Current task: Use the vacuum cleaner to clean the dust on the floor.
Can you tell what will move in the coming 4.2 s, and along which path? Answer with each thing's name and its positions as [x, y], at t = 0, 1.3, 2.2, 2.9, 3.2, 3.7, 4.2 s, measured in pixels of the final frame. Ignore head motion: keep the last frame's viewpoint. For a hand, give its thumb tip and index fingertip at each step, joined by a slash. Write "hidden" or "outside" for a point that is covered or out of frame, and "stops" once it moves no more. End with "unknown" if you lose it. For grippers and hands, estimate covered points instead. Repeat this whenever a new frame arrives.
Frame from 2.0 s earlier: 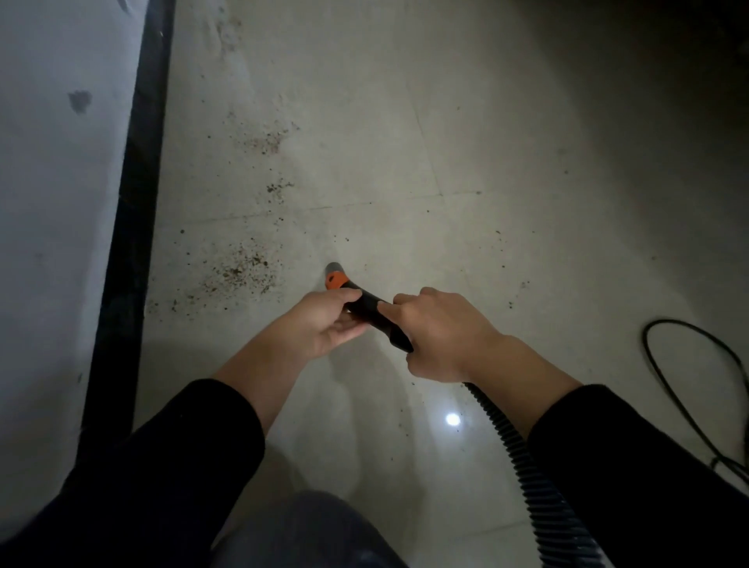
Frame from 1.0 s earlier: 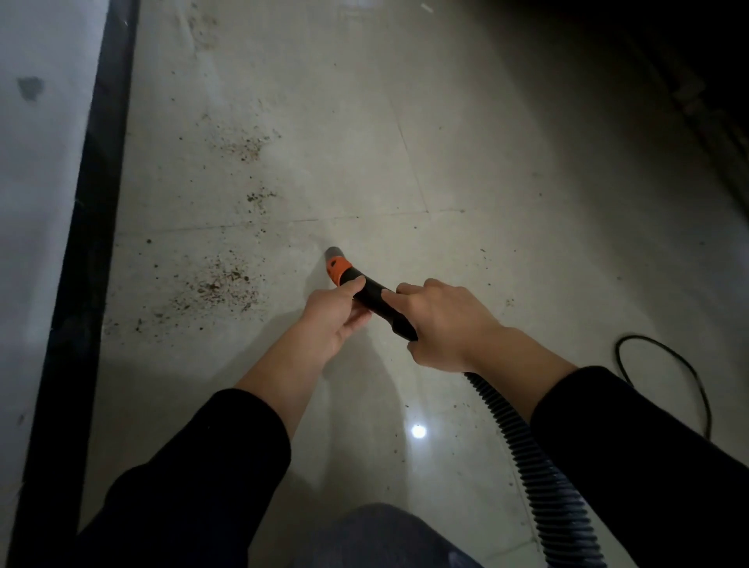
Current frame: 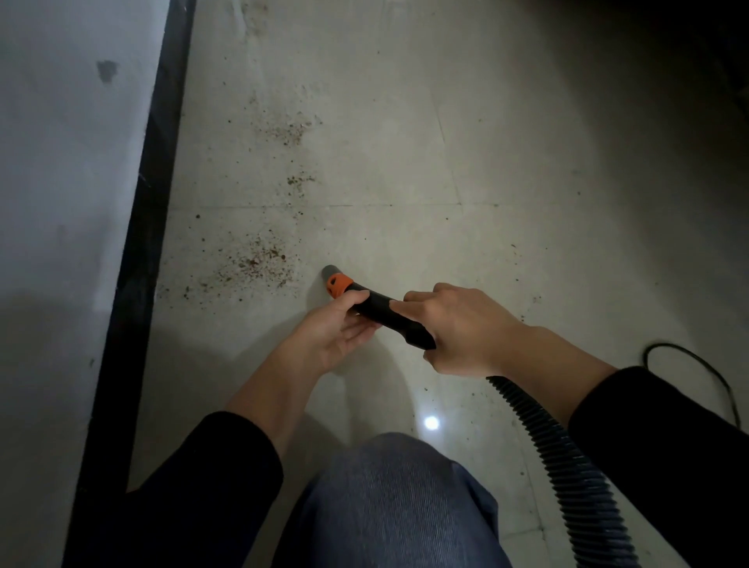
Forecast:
black vacuum hose handle with orange and gray nozzle: [379, 308] [342, 303] [311, 300] [284, 313] [281, 317] [255, 326] [235, 323]
left hand: [370, 295]/[374, 304] [332, 291]/[334, 299] [300, 288]/[307, 300] [272, 302]/[277, 309] [268, 308]/[275, 315] [243, 312]/[252, 323] [219, 306]/[232, 318]
right hand: [428, 341]/[402, 321] [387, 338]/[362, 312] [356, 327]/[325, 308] [335, 337]/[291, 313] [334, 334]/[288, 320] [310, 342]/[261, 330] [285, 342]/[251, 328]

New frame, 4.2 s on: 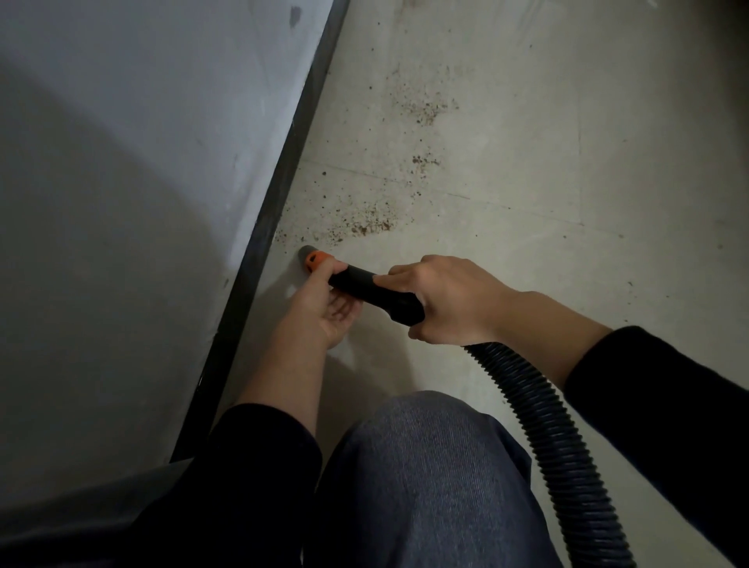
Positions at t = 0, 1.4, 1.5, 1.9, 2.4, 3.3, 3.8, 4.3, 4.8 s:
black vacuum hose handle with orange and gray nozzle: [364, 286] [356, 272] [361, 272] [382, 275] [415, 278] [361, 255] [338, 250] [332, 244] [354, 241]
left hand: [352, 266]/[355, 280] [342, 253]/[350, 264] [348, 254]/[355, 265] [370, 256]/[376, 268] [402, 261]/[405, 273] [347, 237]/[354, 249] [325, 234]/[332, 247] [318, 227]/[325, 237] [343, 226]/[351, 239]
right hand: [414, 319]/[382, 295] [398, 302]/[364, 274] [404, 303]/[370, 275] [425, 304]/[392, 276] [460, 313]/[423, 277] [396, 283]/[373, 256] [372, 275]/[347, 246] [366, 270]/[344, 244] [385, 266]/[367, 239]

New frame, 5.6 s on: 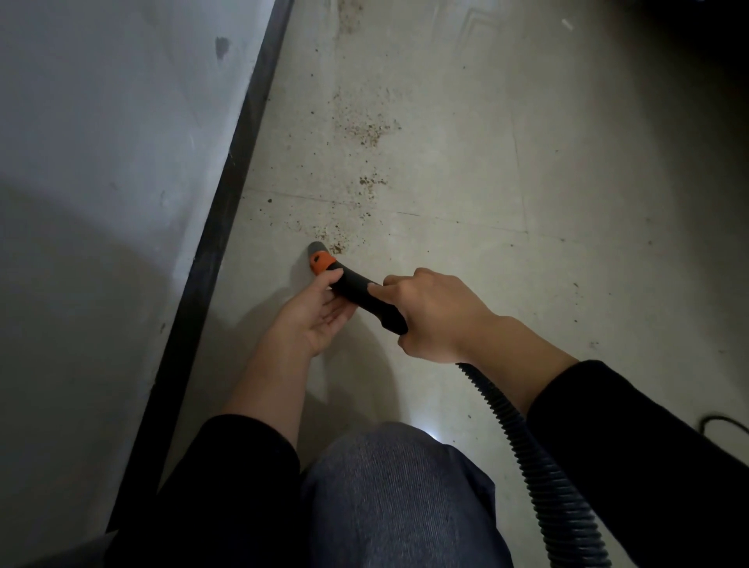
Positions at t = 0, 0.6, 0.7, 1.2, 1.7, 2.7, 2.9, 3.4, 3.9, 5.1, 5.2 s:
black vacuum hose handle with orange and gray nozzle: [358, 290] [389, 296] [387, 296] [333, 309] [367, 300] [425, 293] [428, 283] [408, 257] [393, 266] [326, 257] [318, 254]
left hand: [345, 275]/[353, 287] [377, 279]/[381, 290] [375, 281]/[381, 291] [319, 291]/[329, 303] [354, 281]/[360, 293] [417, 278]/[413, 287] [420, 270]/[418, 279] [396, 242]/[396, 257] [383, 249]/[383, 263] [317, 241]/[320, 258] [310, 239]/[313, 258]
right hand: [397, 316]/[371, 288] [433, 329]/[411, 303] [430, 329]/[406, 304] [376, 339]/[343, 312] [406, 335]/[380, 303] [467, 332]/[447, 306] [468, 320]/[447, 291] [445, 287]/[422, 256] [428, 295]/[403, 261] [363, 281]/[334, 252] [354, 278]/[324, 248]

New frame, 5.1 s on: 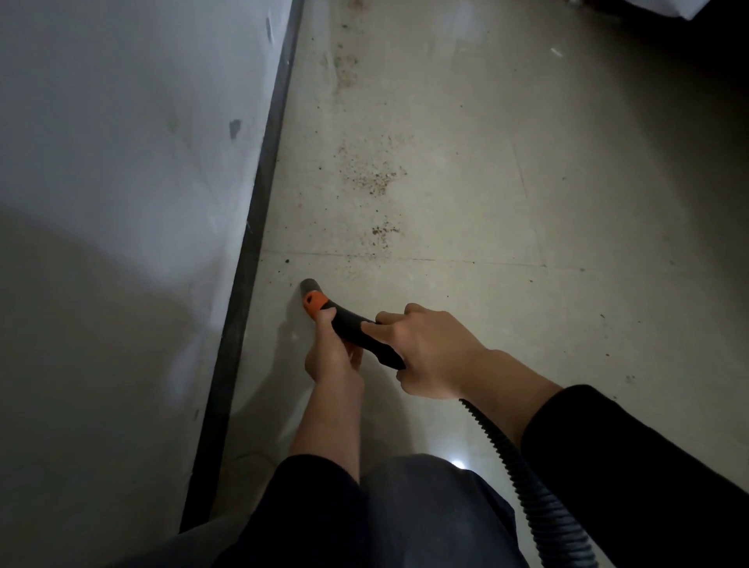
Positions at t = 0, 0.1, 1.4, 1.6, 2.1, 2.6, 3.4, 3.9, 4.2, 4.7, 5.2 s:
black vacuum hose handle with orange and gray nozzle: [352, 328] [345, 326] [313, 303] [323, 304] [371, 314] [414, 322] [486, 326] [479, 327] [455, 290] [442, 269] [440, 268]
left hand: [341, 309]/[345, 326] [335, 308]/[338, 326] [298, 288]/[308, 301] [308, 289]/[319, 302] [355, 297]/[360, 311] [400, 305]/[402, 319] [474, 307]/[470, 319] [466, 310]/[462, 321] [443, 277]/[439, 282] [435, 260]/[431, 274] [429, 259]/[433, 271]
right hand: [393, 355]/[361, 326] [385, 352]/[352, 322] [348, 323]/[323, 299] [358, 325]/[336, 303] [410, 344]/[383, 313] [457, 354]/[429, 324] [528, 364]/[507, 339] [519, 370]/[497, 338] [496, 323]/[473, 302] [489, 298]/[459, 278] [484, 291]/[448, 267]

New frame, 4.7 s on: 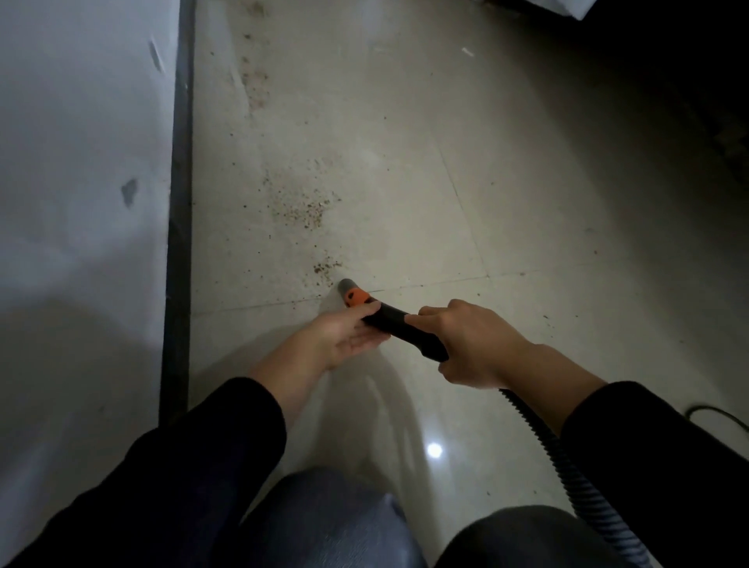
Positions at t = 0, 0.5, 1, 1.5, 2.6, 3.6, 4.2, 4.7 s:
black vacuum hose handle with orange and gray nozzle: [393, 321] [391, 320] [399, 325] [379, 334] [325, 334] [252, 318] [284, 308] [327, 309]
left hand: [384, 310]/[383, 321] [378, 309]/[384, 318] [382, 314]/[388, 320] [364, 320]/[369, 326] [310, 322]/[315, 327] [235, 309]/[247, 309] [271, 297]/[281, 303] [313, 298]/[322, 303]
right hand: [445, 351]/[412, 332] [440, 344]/[399, 322] [452, 347]/[409, 321] [432, 359]/[388, 326] [377, 349]/[333, 327] [299, 328]/[263, 311] [331, 320]/[291, 297] [375, 326]/[335, 301]

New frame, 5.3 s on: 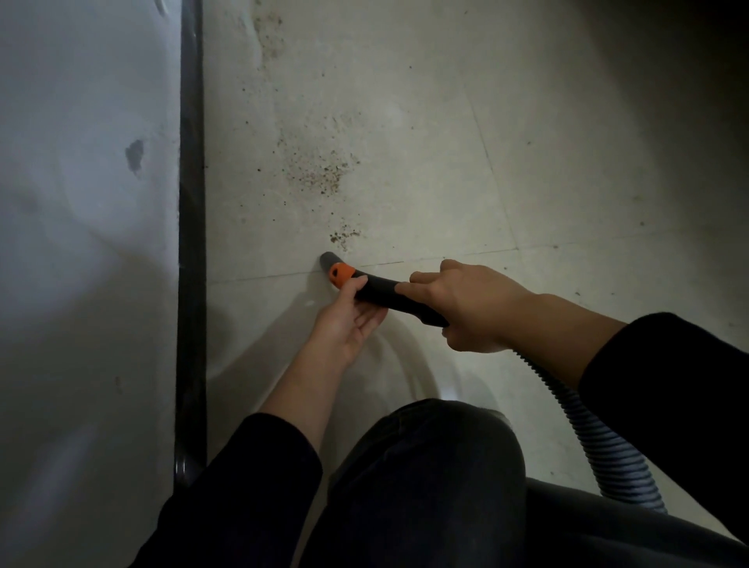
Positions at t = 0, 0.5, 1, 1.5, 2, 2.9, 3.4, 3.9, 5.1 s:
black vacuum hose handle with orange and gray nozzle: [384, 292] [415, 283] [426, 275] [387, 275] [396, 256] [327, 260] [359, 246] [403, 249] [427, 209]
left hand: [368, 279]/[376, 286] [402, 268]/[409, 277] [413, 260]/[419, 271] [375, 261]/[382, 269] [385, 241]/[392, 250] [314, 248]/[326, 257] [346, 234]/[355, 245] [391, 236]/[399, 246] [412, 198]/[415, 210]
right hand: [437, 312]/[396, 289] [469, 309]/[434, 285] [478, 305]/[443, 280] [437, 299]/[404, 277] [443, 280]/[417, 261] [375, 274]/[345, 256] [404, 263]/[378, 245] [453, 271]/[425, 252] [480, 225]/[455, 211]

